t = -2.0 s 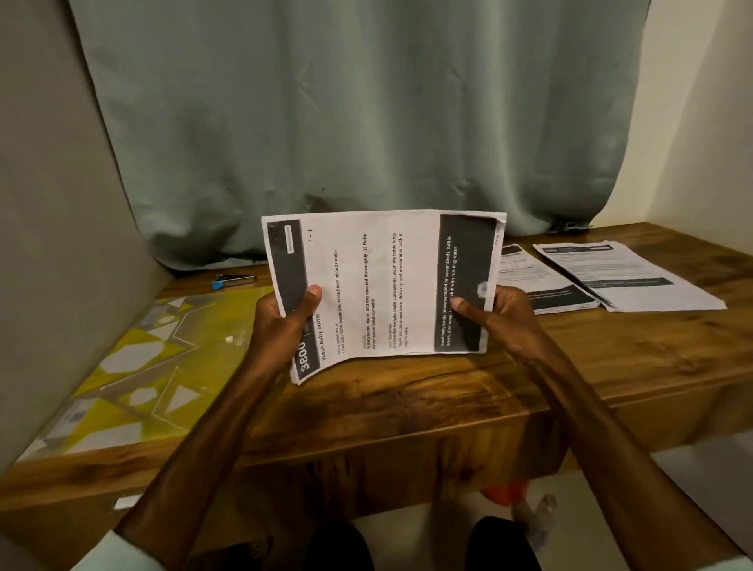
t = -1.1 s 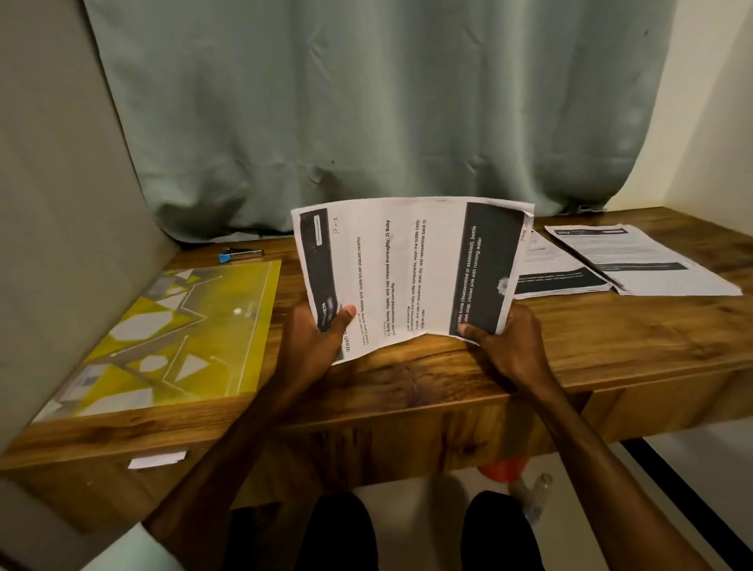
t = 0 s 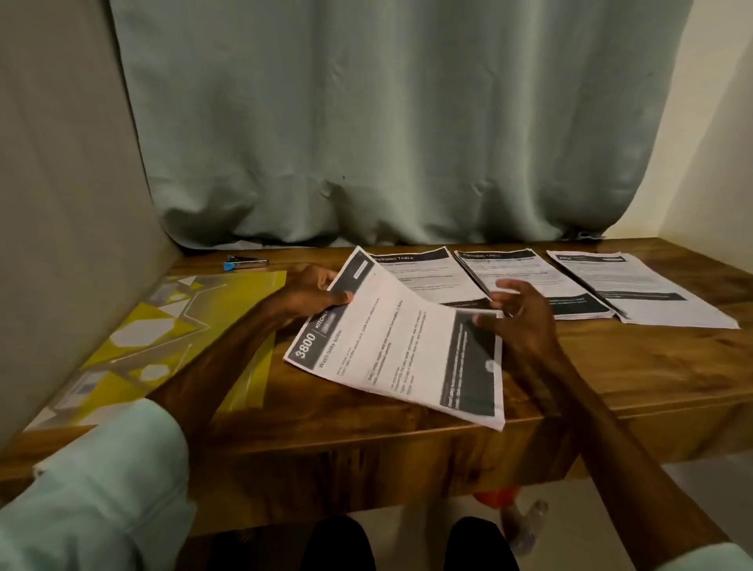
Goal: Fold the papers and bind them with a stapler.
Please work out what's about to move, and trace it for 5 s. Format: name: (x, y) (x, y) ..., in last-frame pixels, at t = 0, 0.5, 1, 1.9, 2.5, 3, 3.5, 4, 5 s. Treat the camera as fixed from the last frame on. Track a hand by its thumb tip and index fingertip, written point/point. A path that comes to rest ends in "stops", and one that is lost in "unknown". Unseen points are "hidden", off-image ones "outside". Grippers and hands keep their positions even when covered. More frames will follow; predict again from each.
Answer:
stack of printed papers headed 3800 Kitchen: (402, 347) (416, 365) stops
left hand: (353, 296)/(351, 290) (367, 299)/(364, 306) (377, 273)/(374, 274) (373, 274)/(371, 273) (384, 275)/(376, 264) (379, 273)/(378, 266) (379, 266)/(377, 266) (379, 270)/(378, 269) (380, 275)/(378, 270)
right hand: (471, 319)/(492, 288) (383, 282)/(377, 278) stops

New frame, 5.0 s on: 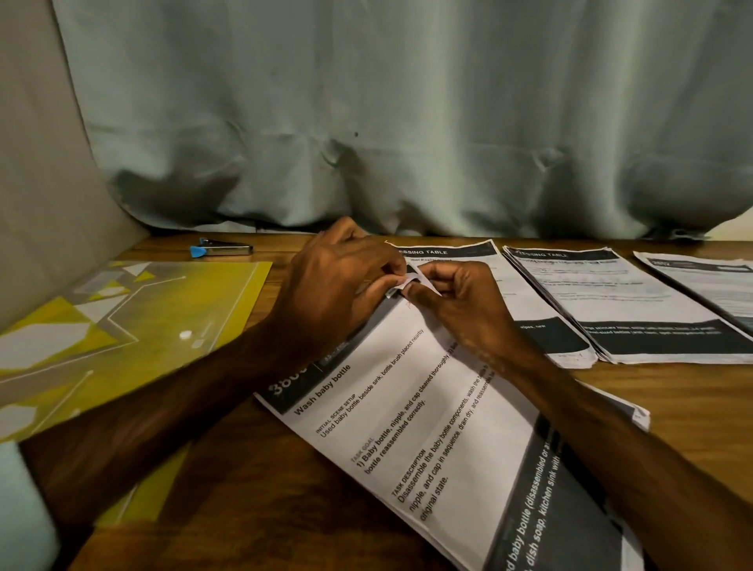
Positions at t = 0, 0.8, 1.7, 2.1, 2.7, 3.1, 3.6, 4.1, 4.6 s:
left hand: (399, 274)/(396, 267) (399, 267)/(396, 268) (393, 277)/(394, 270) (397, 263)/(397, 256) (396, 266)/(395, 271) (399, 273)/(395, 265) (405, 275)/(397, 257) (394, 269)/(393, 273) (393, 253)/(404, 263)

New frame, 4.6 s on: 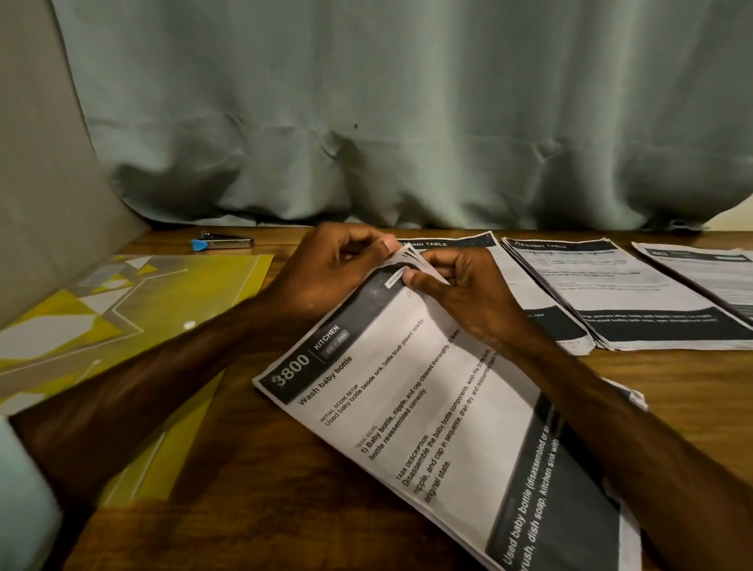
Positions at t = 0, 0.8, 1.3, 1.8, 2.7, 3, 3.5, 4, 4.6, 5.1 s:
stack of printed papers headed 3800 Kitchen: (449, 410) (447, 411) (452, 412) (454, 414) (455, 414) (450, 428) (447, 430) (447, 427) (444, 426) (442, 408)
left hand: (395, 243)/(405, 253) (389, 241)/(395, 240) (393, 248)/(395, 237) (401, 246)/(409, 236) (391, 243)/(397, 244) (382, 249)/(399, 243) (356, 242)/(378, 245) (367, 249)/(392, 260) (373, 248)/(394, 253) (377, 300)/(381, 311)
right hand: (408, 274)/(400, 268) (410, 260)/(394, 271) (409, 256)/(395, 267) (408, 256)/(397, 273) (403, 269)/(392, 275) (396, 271)/(382, 276) (374, 283)/(368, 261) (382, 277)/(382, 248) (383, 276)/(371, 253) (390, 268)/(396, 240)

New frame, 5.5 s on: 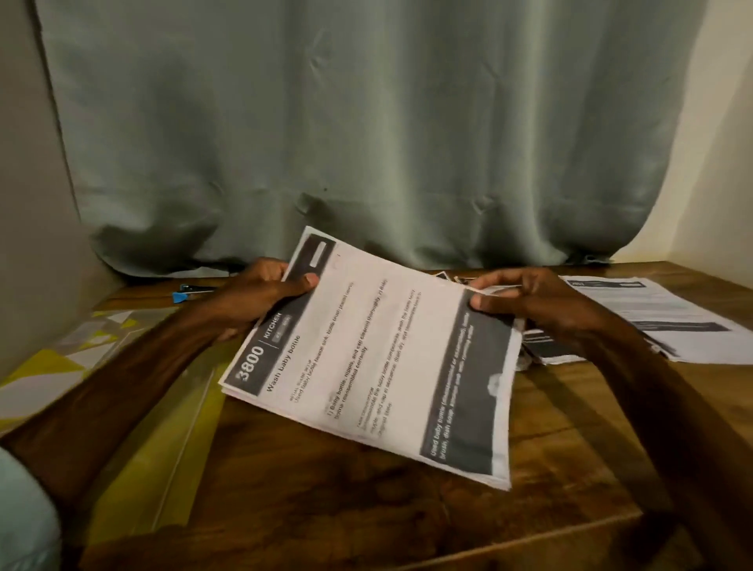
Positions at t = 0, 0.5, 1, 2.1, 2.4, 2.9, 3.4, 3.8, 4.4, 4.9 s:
stack of printed papers headed 3800 Kitchen: (382, 359) (427, 290) (452, 301) (441, 307) (390, 336) (371, 380) (363, 389) (359, 393) (357, 401) (336, 398)
left hand: (324, 277)/(318, 294) (327, 241)/(337, 243) (359, 273)/(361, 263) (350, 274)/(346, 255) (319, 283)/(319, 271) (317, 323)/(315, 309) (305, 330)/(301, 316) (296, 312)/(296, 317) (288, 328)/(283, 327) (293, 328)/(280, 323)
right hand: (474, 301)/(468, 291) (520, 294)/(528, 280) (557, 325)/(565, 304) (537, 323)/(546, 304) (487, 323)/(490, 307) (352, 306)/(344, 295) (300, 285)/(298, 284) (299, 292)/(297, 291) (273, 284)/(269, 277) (217, 298)/(213, 292)

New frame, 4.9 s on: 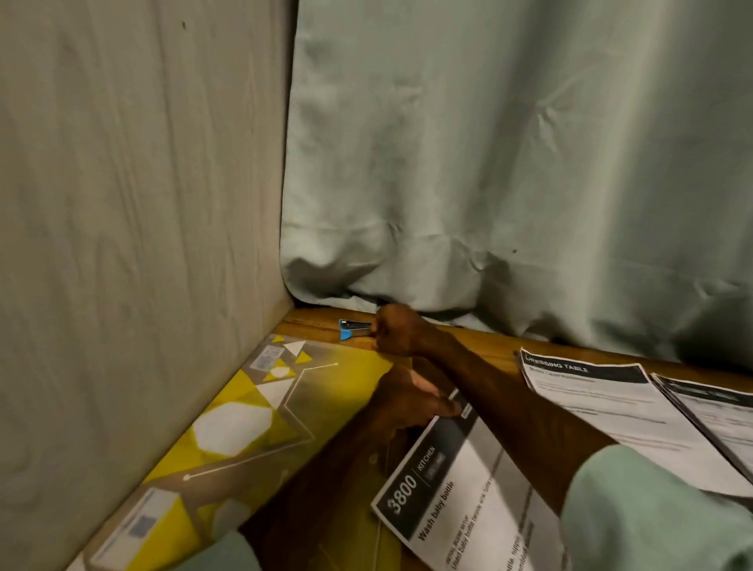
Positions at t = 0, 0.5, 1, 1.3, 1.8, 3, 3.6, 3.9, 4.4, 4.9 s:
stack of printed papers headed 3800 Kitchen: (506, 512) (491, 509) (561, 544) (590, 570) outside outside outside outside outside outside
small blue and metal stapler: (359, 328) (353, 333) (505, 329) (582, 384) (571, 409) (566, 425) (564, 421) (563, 421) (562, 423) (557, 422)
left hand: (463, 407)/(441, 390) (447, 403)/(432, 386) (490, 412)/(477, 407) (510, 421)/(502, 422) (507, 423)/(499, 421) (514, 416)/(511, 417) stops
right hand: (378, 343)/(374, 335) (359, 336)/(359, 323) (504, 321)/(490, 328) (587, 352)/(552, 371) (553, 418)/(533, 398) (552, 435)/(532, 403) (547, 430)/(528, 406) (545, 428)/(529, 407) (543, 427)/(524, 410) (537, 426)/(522, 413)

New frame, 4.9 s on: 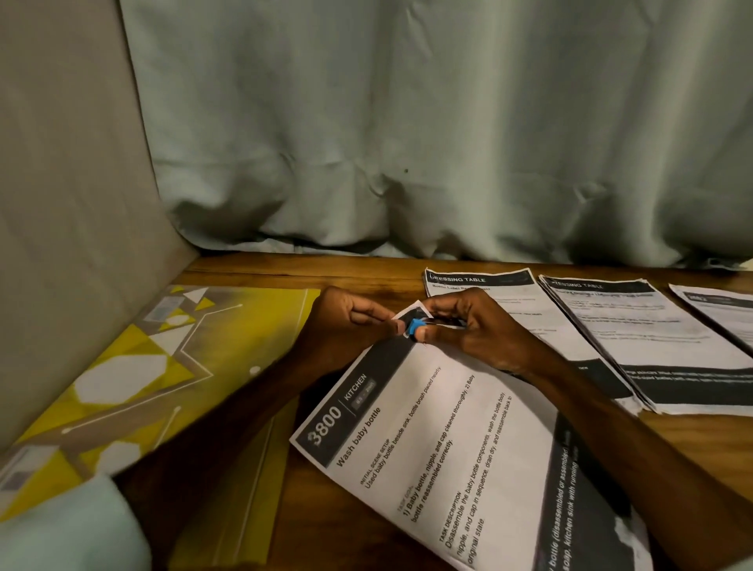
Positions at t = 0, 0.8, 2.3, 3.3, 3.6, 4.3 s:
stack of printed papers headed 3800 Kitchen: (465, 445) (468, 440) (457, 431) (426, 398) (397, 361) (366, 361)
small blue and metal stapler: (433, 324) (434, 321) (453, 305) (512, 272) (512, 275) (466, 300)
left hand: (397, 322)/(396, 324) (412, 330)/(405, 308) (403, 334)/(397, 341) (340, 308)/(345, 298) (340, 319)/(353, 308) (323, 319)/(324, 316)
right hand: (416, 329)/(405, 321) (416, 329)/(408, 316) (419, 314)/(419, 312) (462, 265)/(468, 272) (469, 259)/(471, 269) (441, 305)/(452, 295)

